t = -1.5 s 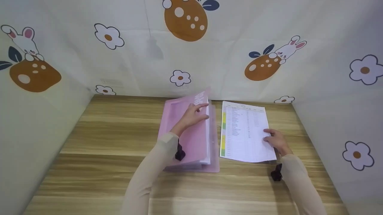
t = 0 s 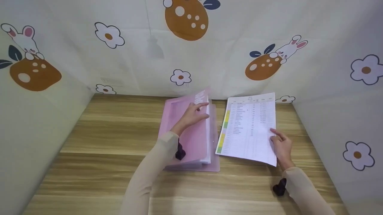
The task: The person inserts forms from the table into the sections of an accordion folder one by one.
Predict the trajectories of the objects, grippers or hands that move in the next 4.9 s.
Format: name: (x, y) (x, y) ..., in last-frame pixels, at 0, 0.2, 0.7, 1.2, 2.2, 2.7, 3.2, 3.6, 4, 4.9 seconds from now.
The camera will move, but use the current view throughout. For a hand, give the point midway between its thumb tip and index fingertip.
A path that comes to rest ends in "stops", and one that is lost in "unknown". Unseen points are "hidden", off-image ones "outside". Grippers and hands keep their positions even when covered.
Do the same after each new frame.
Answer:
white printed form with yellow-green edge: (248, 128) (248, 129) (244, 130) (242, 132) (230, 134) (226, 134) (225, 136) (222, 135) (220, 134) (218, 133)
right hand: (270, 135) (268, 137) (263, 138) (257, 142) (243, 142) (238, 141) (239, 143) (235, 140) (231, 138) (223, 135)

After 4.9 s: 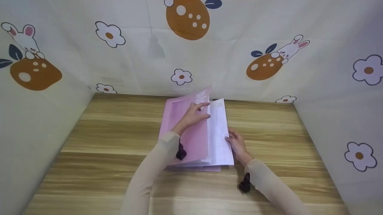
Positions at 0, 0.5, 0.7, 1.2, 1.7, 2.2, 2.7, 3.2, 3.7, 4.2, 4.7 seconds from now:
left hand: (207, 111) (207, 111) (208, 111) (207, 111) (207, 111) (207, 111) (207, 111) (208, 112) (210, 114) (211, 122) (211, 132)
right hand: (224, 135) (222, 133) (220, 133) (216, 133) (215, 134) (211, 135) (211, 137) (215, 134) (229, 129) (242, 125) (256, 121)

